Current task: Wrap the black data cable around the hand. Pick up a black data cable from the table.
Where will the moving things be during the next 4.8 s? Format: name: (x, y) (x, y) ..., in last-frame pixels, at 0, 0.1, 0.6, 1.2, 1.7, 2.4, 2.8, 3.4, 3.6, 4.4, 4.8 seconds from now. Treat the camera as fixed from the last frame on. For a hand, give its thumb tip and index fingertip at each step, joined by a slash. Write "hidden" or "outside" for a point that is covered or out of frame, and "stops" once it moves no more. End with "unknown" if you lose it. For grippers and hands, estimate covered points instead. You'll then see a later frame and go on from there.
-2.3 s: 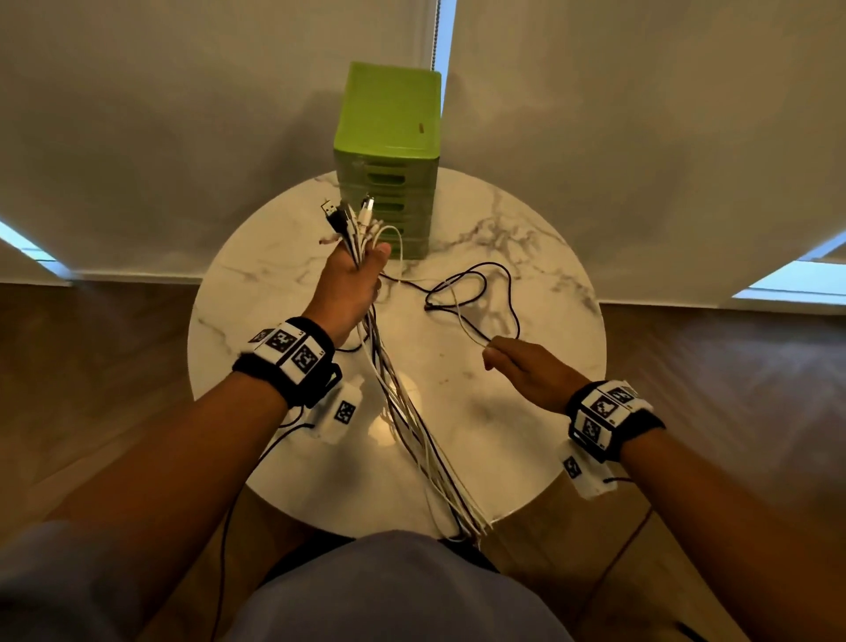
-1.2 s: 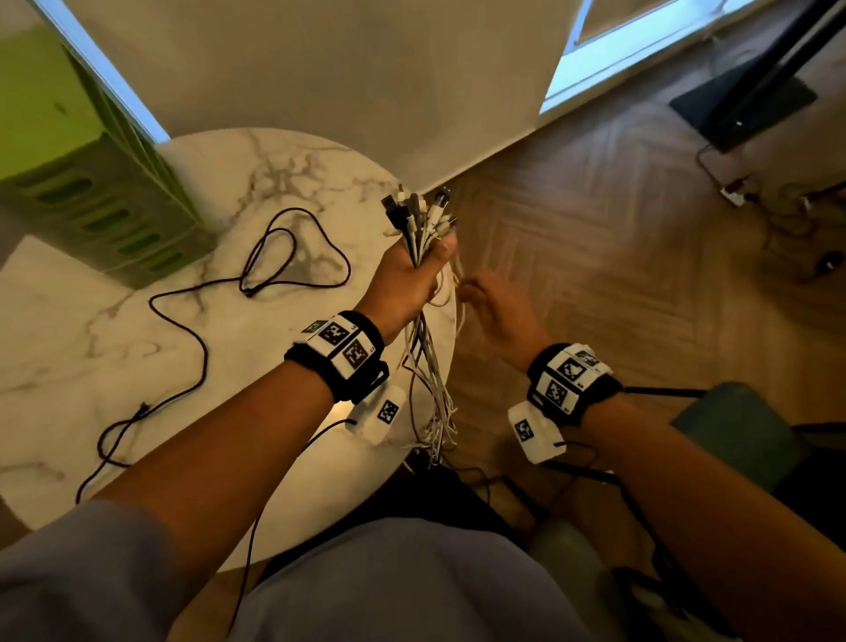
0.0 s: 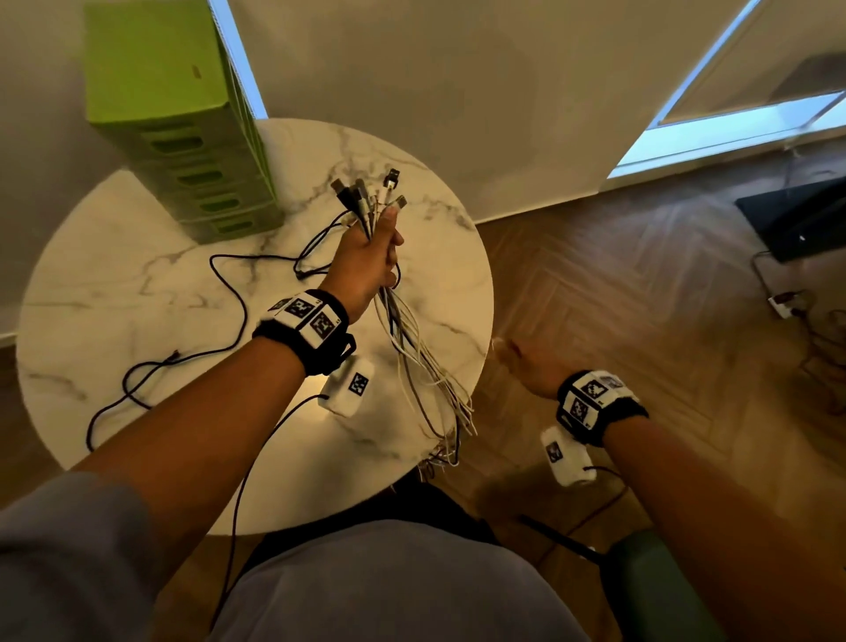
bundle of white and black data cables: (385, 285) (385, 287) (373, 278) (216, 296) (124, 375) outside outside (89, 365) (121, 343) (180, 300) (185, 288)
black data cable: (245, 258) (245, 258) (245, 258) (245, 258) (245, 258) (245, 258) (245, 258) (245, 258) (245, 258) (273, 236) (224, 204)
left hand: (391, 209)/(399, 245) (393, 208)/(400, 245) (393, 232)/(402, 252) (243, 242)/(232, 237) (225, 445)/(258, 391) outside (20, 520)/outside (66, 305)/(141, 315) (105, 280)/(165, 304) (198, 253)/(199, 287) (206, 239)/(210, 282)
right hand: (499, 344)/(501, 354) (504, 385)/(505, 369) (365, 293)/(354, 297) (194, 317)/(194, 329) (43, 372)/(70, 375) outside outside (91, 425)/(122, 417) (104, 396)/(80, 368) (315, 282)/(316, 277) (250, 253)/(248, 257)

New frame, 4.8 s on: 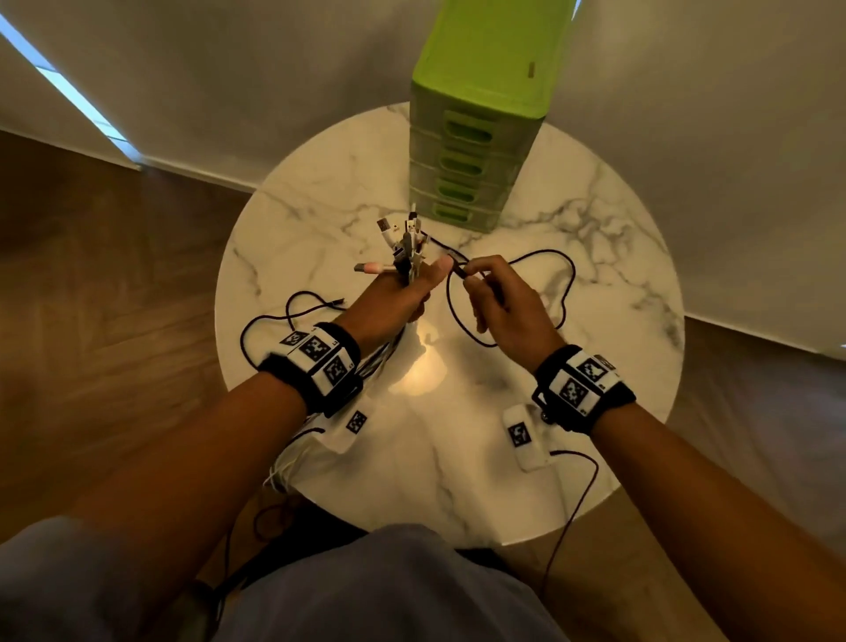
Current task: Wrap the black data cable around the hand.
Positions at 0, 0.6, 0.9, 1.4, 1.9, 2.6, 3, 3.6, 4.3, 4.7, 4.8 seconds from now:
bundle of white and black data cables: (403, 285) (354, 301) (351, 290) (263, 189) (354, 258) (273, 213) (324, 250) (264, 215) (222, 168) (278, 160) (385, 240)
black data cable: (516, 262) (481, 308) (445, 303) (389, 300) (381, 315) (365, 315) (362, 327) (366, 275) (329, 298) (438, 271) (461, 263)
left hand: (450, 254)/(424, 288) (394, 230)/(371, 265) (393, 243)/(392, 287) (258, 97)/(260, 146) (385, 214)/(425, 247) (322, 165)/(334, 216) (358, 191)/(398, 224) (314, 180)/(332, 220) (246, 109)/(267, 105) (319, 113)/(341, 158) (430, 213)/(438, 249)
right hand: (472, 277)/(466, 278) (446, 288)/(437, 318) (384, 304)/(380, 312) (434, 358)/(444, 380) (391, 269)/(384, 292) (436, 296)/(451, 327) (367, 248)/(359, 294) (432, 310)/(444, 345) (384, 328)/(405, 362) (527, 326)/(528, 353) (533, 308)/(531, 343)

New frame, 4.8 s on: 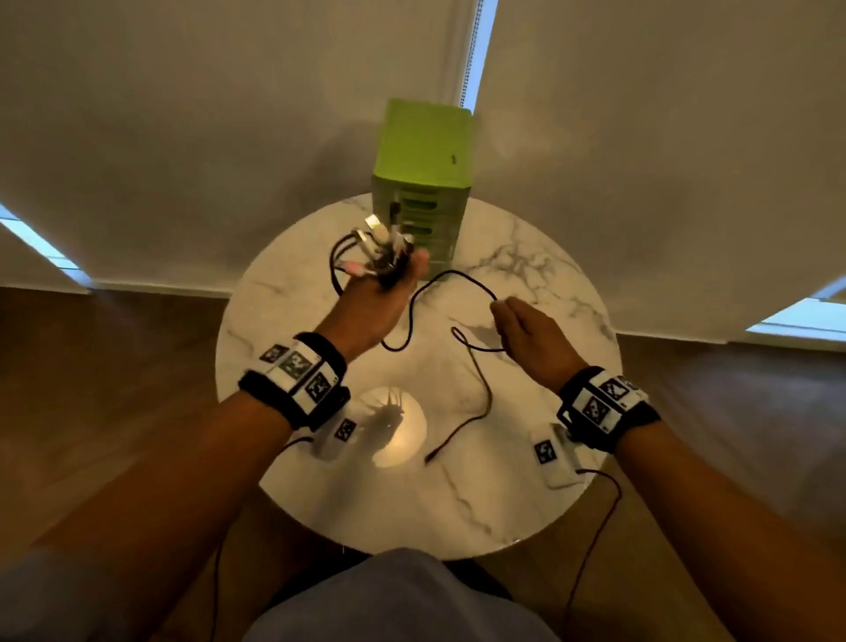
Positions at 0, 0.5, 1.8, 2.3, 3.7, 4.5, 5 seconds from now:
bundle of white and black data cables: (385, 271) (571, 299) (550, 328) (494, 320) (469, 322) (463, 319) (420, 323)
black data cable: (443, 274) (618, 342) (579, 393) (557, 331) (491, 355) (471, 344) (449, 406)
left hand: (416, 244)/(421, 274) (634, 291)/(625, 293) (601, 271)/(597, 300) (533, 256)/(524, 293) (503, 251)/(497, 290) (501, 258)/(509, 301) (457, 253)/(431, 209)
right hand: (496, 306)/(501, 334) (612, 373)/(605, 388) (606, 443)/(602, 419) (577, 329)/(573, 343) (478, 375)/(483, 347) (440, 368)/(440, 329) (415, 337)/(403, 315)

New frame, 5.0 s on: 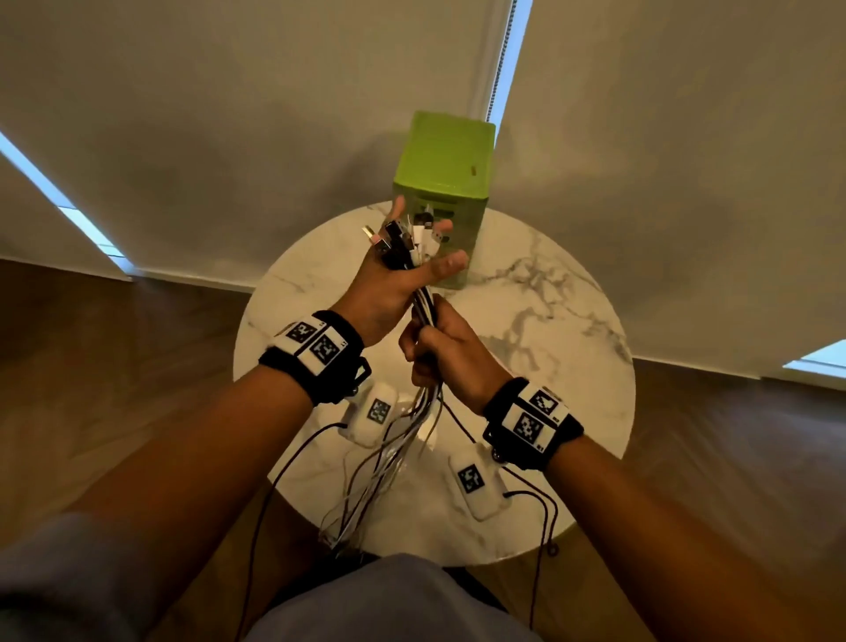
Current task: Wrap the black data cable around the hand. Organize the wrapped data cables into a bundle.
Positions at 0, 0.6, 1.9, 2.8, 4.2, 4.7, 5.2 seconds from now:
bundle of white and black data cables: (426, 324) (362, 325) (275, 295) (277, 279) (389, 301) (406, 278) (374, 323)
black data cable: (447, 408) (387, 397) hidden hidden hidden hidden hidden
left hand: (466, 259)/(445, 216) (372, 287)/(332, 234) (211, 310)/(257, 287) (298, 417)/(322, 406) (356, 353)/(352, 358) (358, 322)/(351, 340) (353, 318)/(350, 316)
right hand: (420, 338)/(410, 315) (343, 323)/(357, 326) (245, 270)/(255, 280) (237, 263)/(266, 268) (329, 247)/(326, 262) (367, 197)/(373, 225) (343, 280)/(332, 296)

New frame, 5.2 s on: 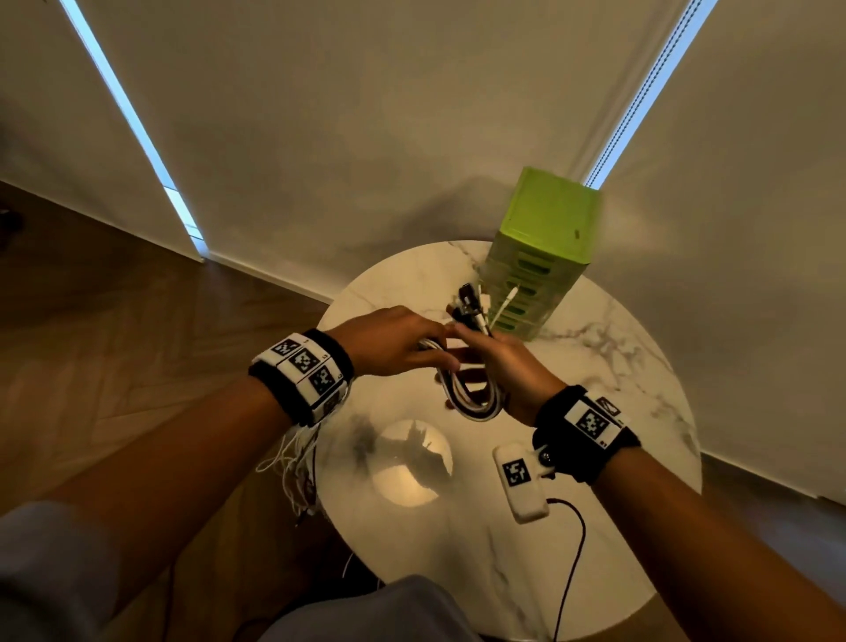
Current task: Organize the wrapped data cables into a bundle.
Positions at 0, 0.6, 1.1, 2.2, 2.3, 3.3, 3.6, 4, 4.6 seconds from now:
bundle of white and black data cables: (473, 371) (482, 363) (460, 349) (470, 350) (481, 343) (466, 351) (439, 377) (474, 355) (444, 363)
left hand: (455, 361)/(446, 357) (446, 376)/(438, 357) (446, 321)/(461, 324) (449, 302)/(461, 281) (445, 319)/(444, 296) (411, 394)/(420, 361) (428, 374)/(413, 307) (414, 345)/(413, 343) (418, 322)/(419, 316)
right hand: (456, 325)/(438, 336) (484, 327)/(474, 366) (454, 343)/(466, 377) (438, 356)/(420, 370) (449, 339)/(432, 359) (436, 349)/(456, 376) (407, 415)/(422, 410) (453, 379)/(449, 383) (399, 397)/(416, 349)

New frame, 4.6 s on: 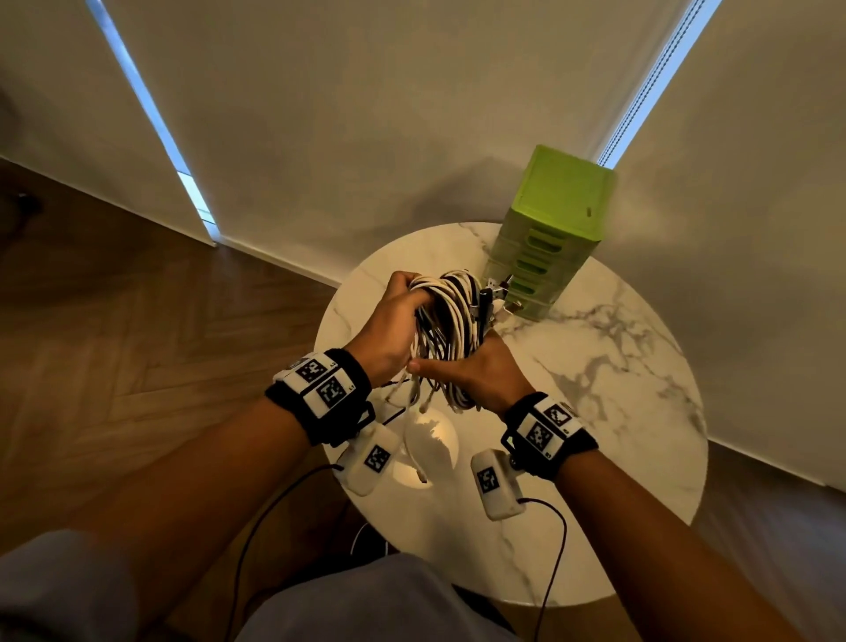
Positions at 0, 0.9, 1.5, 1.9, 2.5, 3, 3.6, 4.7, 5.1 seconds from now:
bundle of white and black data cables: (456, 331) (467, 319) (417, 309) (394, 332) (371, 356) (385, 372) (333, 379) (660, 459) (717, 470)
left hand: (430, 292)/(431, 286) (441, 296)/(434, 275) (342, 318)/(415, 335) (353, 348)/(370, 355) (323, 378)/(342, 388) (333, 398)/(347, 409) (302, 410)/(309, 420) (552, 491)/(558, 479) (663, 471)/(666, 446)
right hand: (412, 362)/(429, 319) (433, 333)/(436, 329) (378, 323)/(379, 315) (360, 344)/(359, 345) (341, 380)/(338, 370) (364, 395)/(363, 395) (307, 398)/(313, 405) (628, 458)/(631, 472) (676, 462)/(667, 433)

